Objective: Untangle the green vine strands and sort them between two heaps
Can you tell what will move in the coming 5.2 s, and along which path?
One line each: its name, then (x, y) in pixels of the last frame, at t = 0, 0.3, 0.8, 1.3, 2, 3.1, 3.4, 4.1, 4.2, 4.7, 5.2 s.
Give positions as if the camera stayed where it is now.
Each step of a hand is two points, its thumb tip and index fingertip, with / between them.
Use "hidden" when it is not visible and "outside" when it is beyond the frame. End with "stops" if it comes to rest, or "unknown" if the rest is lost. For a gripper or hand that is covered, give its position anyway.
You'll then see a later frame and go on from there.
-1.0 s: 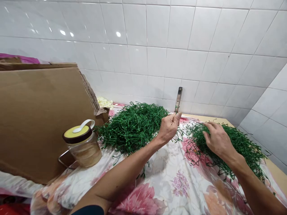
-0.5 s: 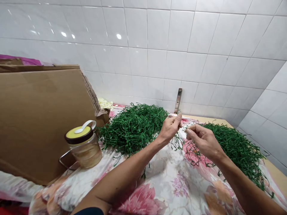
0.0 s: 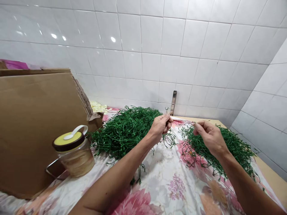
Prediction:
small bunch of green vine strands: (169, 134) (171, 135) (170, 136) (175, 136) (174, 132) (177, 131) (176, 127) (177, 128) (177, 128) (176, 128) (179, 128)
left hand: (171, 111)/(172, 122) (171, 112)/(173, 121) (170, 112)/(175, 121) (183, 130)/(180, 135) (177, 123)/(174, 127) (180, 125)/(177, 127) (178, 122)/(174, 123) (180, 123)/(177, 125) (180, 124)/(178, 125) (178, 121)/(175, 124) (182, 125)/(179, 126)
right hand: (196, 125)/(194, 130) (199, 125)/(198, 123) (177, 130)/(176, 133) (181, 123)/(181, 127) (180, 130)/(181, 133) (188, 123)/(185, 123) (189, 120)/(188, 121) (180, 127)/(179, 125) (181, 127)/(179, 126) (183, 127)/(183, 130) (188, 120)/(186, 122)

